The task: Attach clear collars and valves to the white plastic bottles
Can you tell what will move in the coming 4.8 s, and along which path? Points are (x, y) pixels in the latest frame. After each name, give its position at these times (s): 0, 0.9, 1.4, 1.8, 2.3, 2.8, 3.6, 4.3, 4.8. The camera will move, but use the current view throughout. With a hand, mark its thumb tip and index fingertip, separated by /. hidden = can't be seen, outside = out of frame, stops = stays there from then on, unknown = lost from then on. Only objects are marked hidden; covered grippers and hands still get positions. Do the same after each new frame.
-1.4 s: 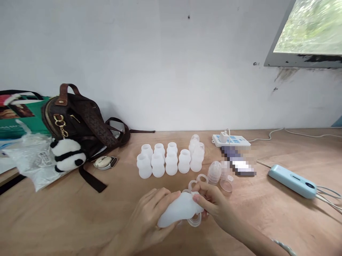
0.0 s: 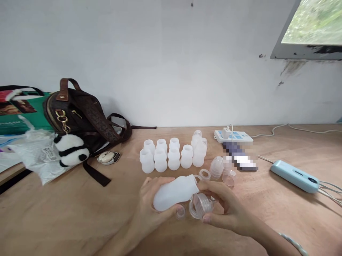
white plastic bottle: (175, 193) (186, 150) (186, 144) stops
white plastic bottle: (199, 154) (199, 154) (199, 154) (199, 154) (199, 154) (199, 154) (199, 154) (199, 154) (206, 144)
clear screw collar: (201, 205) (195, 157) (194, 172) (180, 199) (179, 212) (211, 160) (205, 183) (203, 187) (203, 187)
clear silicone nipple valve: (209, 205) (205, 183) (203, 174) (187, 201) (187, 210) (159, 174) (158, 183) stops
clear screw collar: (203, 144) (203, 144) (203, 144) (203, 144) (203, 144) (203, 144) (203, 144) (203, 144) (223, 135)
clear dome cap: (204, 141) (204, 141) (204, 141) (204, 141) (204, 141) (204, 141) (204, 141) (204, 141) (235, 130)
left hand: (182, 205)/(174, 182) (162, 190)/(160, 174) (165, 189)/(168, 181) (181, 195)/(189, 203) (185, 201)/(183, 214) (158, 172)/(154, 181) (153, 179)/(151, 186) (148, 176)/(149, 185) (161, 178)/(159, 166)
right hand: (202, 217)/(194, 189) (186, 160)/(193, 162) (189, 175)/(191, 170) (187, 204)/(181, 199) (177, 226)/(177, 204) (210, 162)/(206, 156) (212, 192)/(203, 188) (208, 152)/(204, 151) (223, 135)/(227, 132)

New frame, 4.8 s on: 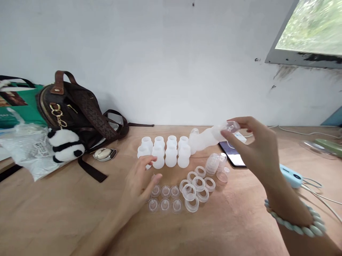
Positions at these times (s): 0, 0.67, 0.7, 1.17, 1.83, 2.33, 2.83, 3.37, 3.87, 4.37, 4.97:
white plastic bottle: (203, 141) (171, 186) (172, 186) (176, 185) (149, 181) (169, 172) (172, 182) (177, 185) (160, 171) (188, 154) (196, 155)
clear screw collar: (219, 132) (196, 182) (197, 183) (201, 175) (175, 171) (190, 162) (194, 173) (198, 175) (208, 166) (213, 161) (205, 148)
clear silicone nipple valve: (228, 129) (205, 180) (206, 182) (209, 172) (184, 168) (197, 158) (201, 171) (207, 168) (214, 165) (220, 166) (212, 165)
clear dome cap: (231, 128) (209, 180) (210, 181) (213, 171) (227, 167) (226, 169) stops
left hand: (159, 173)/(157, 162) (168, 195)/(163, 178) (168, 194)/(164, 178) (179, 196)/(169, 179) (150, 186)/(144, 176) (171, 180)/(163, 167) (173, 188)/(167, 176) (171, 189)/(169, 184) (154, 166)/(155, 176) (155, 177)/(158, 158) (153, 170)/(157, 159)
right hand: (219, 132)/(223, 130) (202, 182)/(210, 183) (203, 183)/(210, 184) (210, 164)/(215, 181) (225, 168)/(229, 164) (202, 159)/(197, 157) (189, 173)/(189, 171) (197, 161)/(195, 179) (207, 173)/(199, 155) (212, 167)/(205, 158) (203, 153)/(208, 156)

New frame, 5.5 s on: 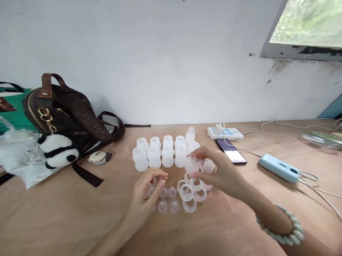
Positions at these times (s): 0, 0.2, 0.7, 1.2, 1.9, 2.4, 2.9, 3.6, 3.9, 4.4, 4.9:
white plastic bottle: (190, 140) (190, 140) (190, 140) (190, 140) (190, 140) (187, 141) (191, 126) (182, 164) (182, 165) (180, 170) (170, 187)
clear silicone nipple valve: (152, 181) (152, 181) (152, 181) (152, 181) (152, 181) (152, 181) (152, 181) (152, 191) (153, 191) (156, 194) (156, 194)
clear screw collar: (192, 165) (175, 179) (169, 196) (207, 153) (204, 175) stops
clear silicone nipple valve: (202, 165) (185, 179) (177, 196) (144, 177) (138, 187) (137, 189) (139, 190) (141, 194) (143, 194) (147, 194) (147, 194)
clear screw collar: (190, 134) (190, 134) (190, 134) (190, 134) (190, 134) (191, 134) (206, 119) (196, 154) (196, 156) (193, 159) (190, 175)
clear silicone nipple valve: hidden hidden hidden hidden hidden hidden (214, 116) (203, 151) (202, 153) (199, 156) (199, 172)
clear dome cap: (191, 130) (191, 130) (191, 130) (191, 130) (191, 130) (192, 130) (216, 115) (206, 151) (205, 153) (201, 156) (202, 171)
left hand: (162, 180)/(166, 180) (171, 182)/(174, 187) (179, 193)/(180, 199) (147, 172)/(142, 180) (138, 181)/(139, 185) (134, 180)/(138, 185) (135, 181)/(140, 186) (146, 182)/(159, 180) (152, 183)/(166, 182) (151, 180)/(165, 180) (172, 193)/(170, 179)
right hand: (190, 173)/(193, 160) (176, 190)/(180, 177) (171, 208)/(171, 194) (206, 157)/(205, 146) (207, 175)/(195, 166) (191, 131)/(192, 128) (209, 117)/(211, 110) (202, 154)/(200, 146) (200, 155)/(199, 147) (197, 159)/(196, 152) (191, 171)/(196, 175)

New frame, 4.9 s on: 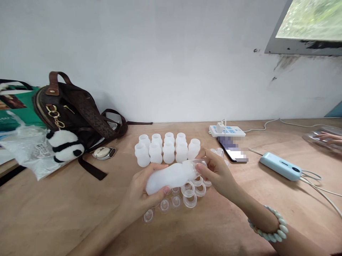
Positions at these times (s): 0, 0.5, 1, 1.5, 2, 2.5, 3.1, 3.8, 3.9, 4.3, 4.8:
white plastic bottle: (168, 178) (116, 174) (155, 175) (175, 185) (162, 191) (172, 177) (162, 172) (198, 153) (196, 153) (191, 144) (189, 137)
clear screw collar: (190, 170) (136, 154) (176, 164) (196, 178) (189, 191) (193, 170) (193, 183) (211, 149) (209, 148) (204, 145) (200, 146)
clear silicone nipple valve: (198, 167) (143, 148) (184, 160) (190, 172) (198, 191) (200, 186) (201, 181) hidden hidden hidden hidden
clear dome cap: (201, 166) (254, 148) (221, 159) (218, 154) stops
left hand: (172, 186)/(170, 173) (113, 173)/(117, 170) (157, 182)/(153, 167) (174, 193)/(174, 176) (165, 169)/(167, 203) (169, 185)/(174, 173) (160, 172)/(162, 171) (154, 172)/(160, 159) (154, 171)/(159, 159) (154, 172)/(160, 161) (155, 173)/(161, 163)
right hand: (190, 166)/(196, 170) (244, 148)/(247, 144) (217, 158)/(215, 156) (189, 169)/(195, 177) (195, 194)/(184, 206) (189, 159)/(185, 167) (189, 198)/(184, 168) (204, 154)/(212, 156) (201, 154)/(210, 155) (196, 151)/(207, 152) (191, 152)/(199, 152)

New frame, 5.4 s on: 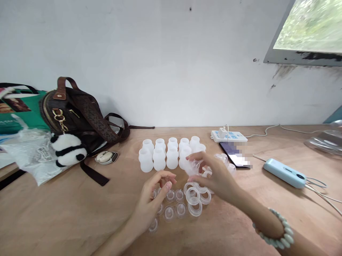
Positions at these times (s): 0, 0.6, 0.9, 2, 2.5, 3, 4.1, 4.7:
clear screw collar: (192, 168) (178, 195) (177, 197) (178, 205) (178, 203) (210, 155) (200, 187) (198, 188)
clear silicone nipple valve: (199, 167) (185, 193) (184, 196) (186, 205) (184, 202) (164, 185) (147, 185) (143, 196)
left hand: (172, 180)/(176, 180) (182, 190)/(187, 195) (185, 194)/(188, 197) (185, 197)/(187, 196) (183, 192)/(184, 194) (165, 179)/(158, 187) (147, 178)/(141, 187) (148, 188)/(142, 193)
right hand: (187, 175)/(191, 164) (182, 205)/(181, 199) (179, 206)/(183, 205) (172, 229)/(186, 207) (174, 224)/(182, 194) (206, 159)/(205, 149) (196, 190)/(196, 181) (201, 175)/(200, 174)

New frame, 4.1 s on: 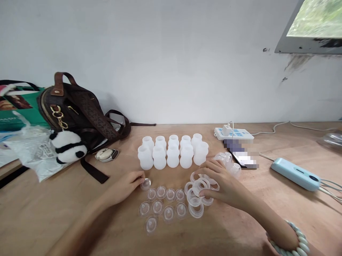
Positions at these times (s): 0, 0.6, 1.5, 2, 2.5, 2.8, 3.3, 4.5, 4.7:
clear silicone nipple valve: (145, 184) (142, 196) stops
left hand: (146, 177)/(140, 186) (147, 188)/(141, 192) (155, 180)/(142, 188) (170, 177)/(158, 183) stops
right hand: (197, 191)/(198, 181) (202, 176)/(201, 175) unknown

